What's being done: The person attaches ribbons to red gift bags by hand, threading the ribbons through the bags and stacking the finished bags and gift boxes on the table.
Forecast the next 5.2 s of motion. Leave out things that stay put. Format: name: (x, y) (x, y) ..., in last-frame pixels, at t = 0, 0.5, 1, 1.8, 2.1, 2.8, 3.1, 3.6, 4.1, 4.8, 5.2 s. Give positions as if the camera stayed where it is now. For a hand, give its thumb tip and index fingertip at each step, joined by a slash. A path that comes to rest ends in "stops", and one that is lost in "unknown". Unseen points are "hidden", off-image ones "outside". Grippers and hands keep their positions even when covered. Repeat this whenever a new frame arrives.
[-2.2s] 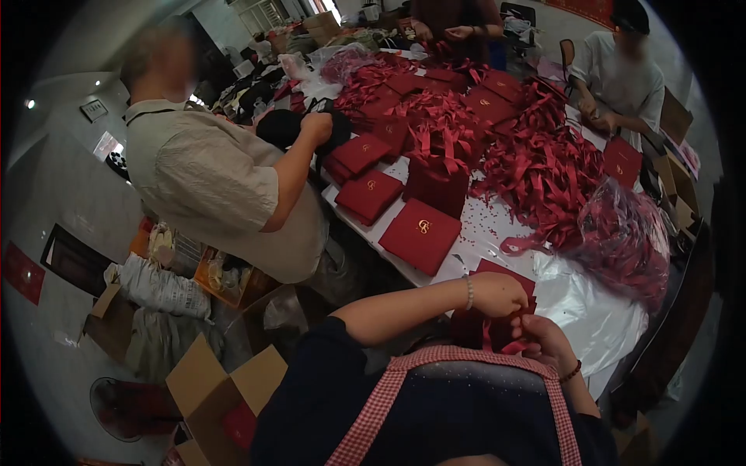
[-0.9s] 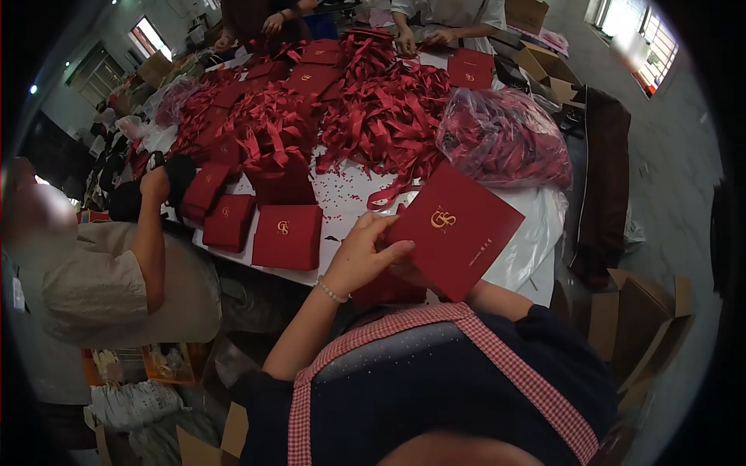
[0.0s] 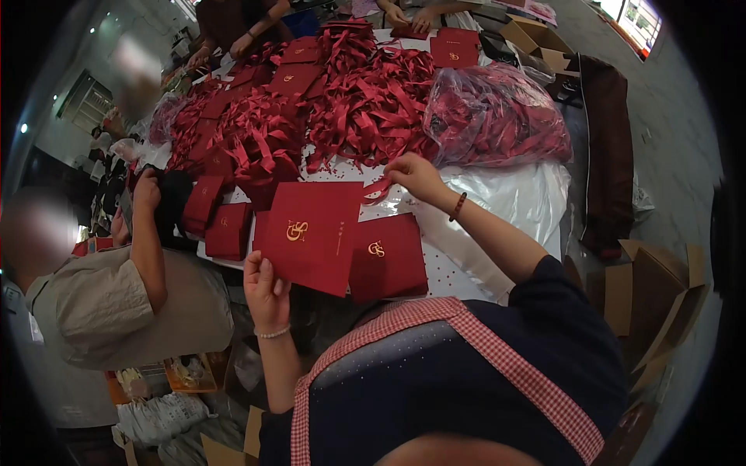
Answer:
red gift bag with gold logo: (310, 236) (335, 259) (363, 275) (369, 287) (365, 293) (372, 293) (375, 291) (365, 275) (367, 293) (375, 294) (375, 291)
red satin ribbon: hidden hidden (334, 233) (355, 229) (354, 230) (359, 233) (365, 226) hidden hidden hidden hidden
red satin ribbon: hidden hidden (404, 135) (395, 223) (390, 224) (395, 230) (406, 227) (374, 206) (380, 224) (380, 229) (375, 231)
red satin ribbon: (377, 190) (397, 192) stops
left hand: (264, 262)/(262, 256) (293, 279)/(289, 272) (333, 282)/(332, 265) (346, 279)/(349, 258) (349, 280)/(350, 256) (354, 282)/(355, 257) (357, 276)/(359, 254) (340, 259)/(338, 239) (344, 278)/(349, 258) (355, 282)/(359, 265) (355, 264)/(365, 264)
right hand: (393, 176)/(387, 175) (382, 168)/(379, 162) (368, 66)/(362, 49) (357, 261)/(365, 259) (355, 270)/(366, 265) (361, 269)/(370, 265) (364, 268)/(373, 264) (358, 235)/(365, 241) (354, 269)/(365, 261) (366, 269)/(370, 258) (367, 281)/(378, 255)

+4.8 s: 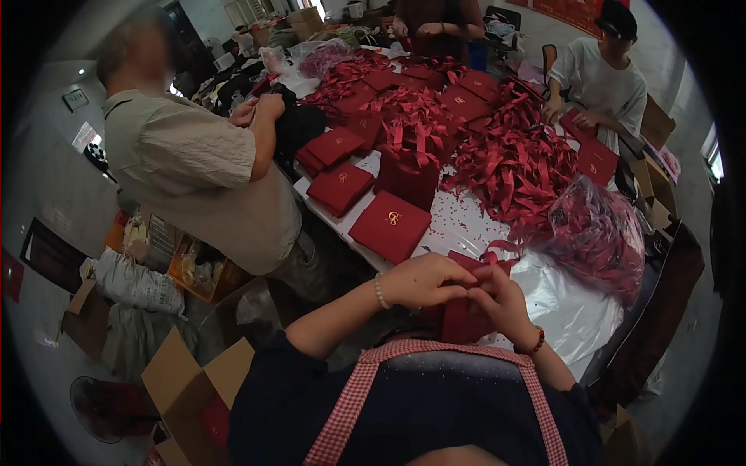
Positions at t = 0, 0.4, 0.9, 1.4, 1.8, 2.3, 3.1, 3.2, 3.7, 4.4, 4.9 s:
red satin ribbon: (502, 268) (497, 268) (497, 262) (451, 257) (484, 274) (495, 311) (463, 316) (461, 317) (473, 320) (482, 328) (492, 292)
left hand: (462, 296)/(469, 285) (470, 282)/(472, 288) (467, 285)/(469, 280) (430, 232)/(437, 220) (449, 296)/(457, 280) (475, 290)/(471, 279) (475, 294)/(485, 281) (475, 294)/(484, 281) (484, 302)/(490, 292) (490, 310)/(485, 306) (475, 281)/(479, 275)
right hand: (470, 292)/(477, 285) (465, 301)/(483, 287) (470, 300)/(481, 291) (462, 297)/(471, 294) (490, 308)/(487, 288) (520, 312)/(509, 315) (495, 300)/(497, 304) (493, 300)/(496, 303) (488, 298)/(488, 302) (497, 316)/(496, 311) (499, 328)/(495, 325)

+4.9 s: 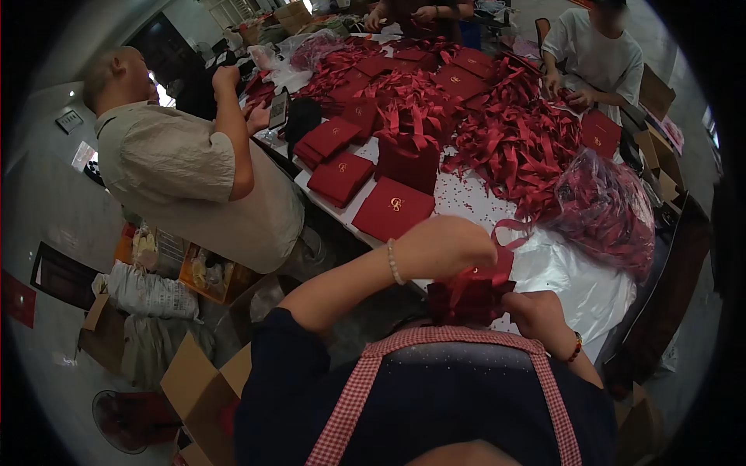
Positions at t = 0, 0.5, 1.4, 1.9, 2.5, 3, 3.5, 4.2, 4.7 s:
red gift bag with gold logo: (471, 296) (457, 307) (400, 165) (406, 168) stops
red gift bag with gold logo: (443, 282) (443, 282) (443, 282) (443, 282) (499, 283) (461, 281) (458, 276) (477, 273) (470, 270)
red satin ribbon: (500, 275) (486, 294) hidden hidden hidden hidden hidden hidden hidden
red satin ribbon: (511, 232) (511, 232) (509, 232) (509, 232) (508, 234) (522, 235) (534, 230) (522, 244) (519, 250)
left hand: (481, 265)/(485, 259) (466, 287)/(462, 281) (386, 242)/(382, 234) (419, 265)/(405, 246) (461, 292)/(450, 267) (464, 294)/(445, 258) (466, 276)/(454, 239) (472, 279)/(475, 250) (460, 271)/(467, 257)
right hand: (510, 312)/(506, 309) (499, 308)/(494, 306) (420, 158)/(423, 156) (525, 237)/(524, 225) (537, 246)/(538, 242) (540, 229)/(544, 225) (563, 201)/(565, 204) (487, 252)/(486, 260) (485, 262)/(480, 258)

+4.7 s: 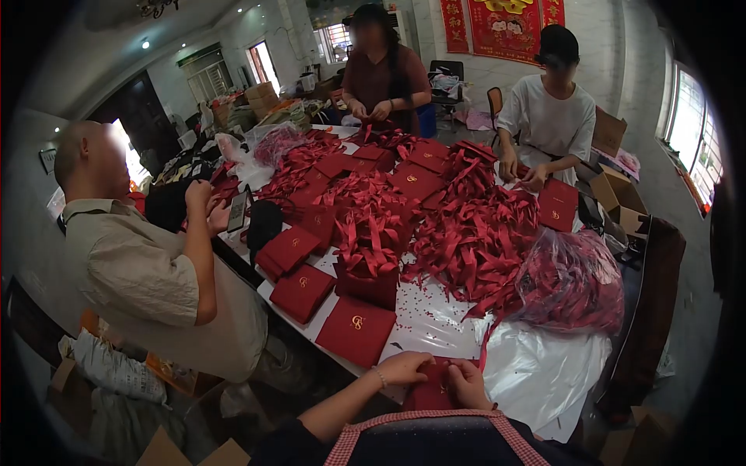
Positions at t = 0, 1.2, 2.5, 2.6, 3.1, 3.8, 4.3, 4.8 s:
red gift bag with gold logo: (432, 389) (440, 394) (433, 396) (435, 393) (433, 392) (444, 392) (449, 399) (447, 400)
red satin ribbon: (484, 347) (479, 356) (477, 356) (477, 355) (421, 349) (421, 359) (473, 382) (460, 386)
left hand: (425, 380)/(431, 365) (423, 380)/(434, 367) (430, 370)/(430, 375) (434, 368)/(431, 374) (415, 324)/(408, 329) (430, 388)/(433, 370) (459, 371)/(455, 363) (456, 376)/(454, 368)
right hand: (450, 369)/(445, 365) (446, 373)/(446, 374) (429, 380)/(441, 371) (430, 379)/(443, 370) (427, 374)/(442, 370) (472, 387)/(470, 370) (504, 376)/(495, 382) (470, 380)/(476, 382)

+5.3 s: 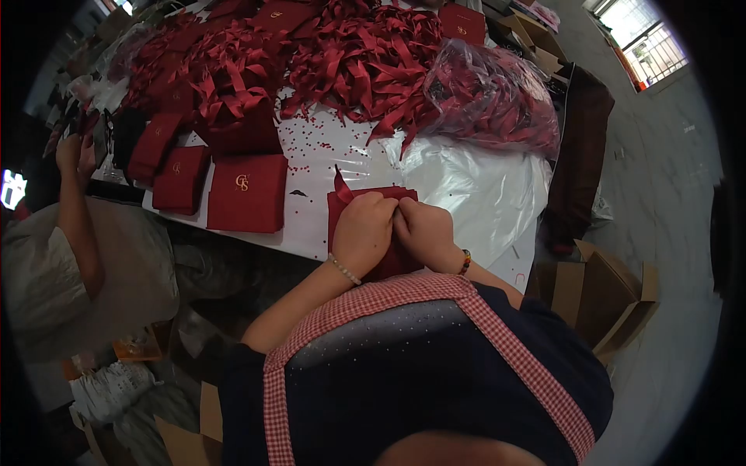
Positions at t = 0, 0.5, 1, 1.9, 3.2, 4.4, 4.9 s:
red gift bag with gold logo: (379, 242) (369, 250) (371, 253) (358, 240) (373, 249) (375, 250) (374, 242)
red satin ribbon: (343, 189) (371, 234) (373, 239) (378, 162) (390, 175) stops
red satin ribbon: hidden hidden hidden hidden (370, 232) (373, 214) (342, 189)
left hand: (390, 216)/(392, 204) (381, 208)/(382, 214) (381, 211)/(372, 216) (338, 196)/(350, 190) (344, 237)/(347, 214) (349, 211)/(363, 212) (320, 176)/(318, 173)
right hand: (396, 213)/(404, 215) (391, 221)/(389, 233) (401, 208)/(398, 196) (365, 206)/(353, 194) (365, 226)/(367, 228) (361, 231)/(366, 225) (357, 226)/(363, 212)

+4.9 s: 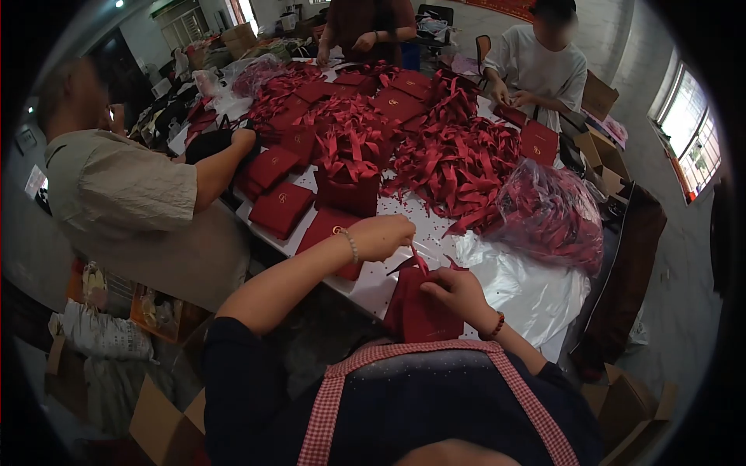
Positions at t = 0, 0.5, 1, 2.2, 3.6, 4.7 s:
red gift bag with gold logo: (430, 306) (427, 307) (430, 307) (431, 313) (439, 309) (451, 327)
red satin ribbon: (418, 260) (405, 260) (438, 291) (449, 298) (465, 276) (467, 275)
left hand: (406, 245)/(405, 243) (417, 279)/(420, 267) (434, 269)/(433, 262) (447, 277)/(445, 272) (454, 298)/(453, 291) (460, 306)/(460, 297)
right hand: (422, 290)/(429, 282) (423, 292)/(430, 264) (459, 304)/(453, 296) (480, 276)/(474, 271) (468, 301)/(464, 299) (463, 303)/(468, 293)

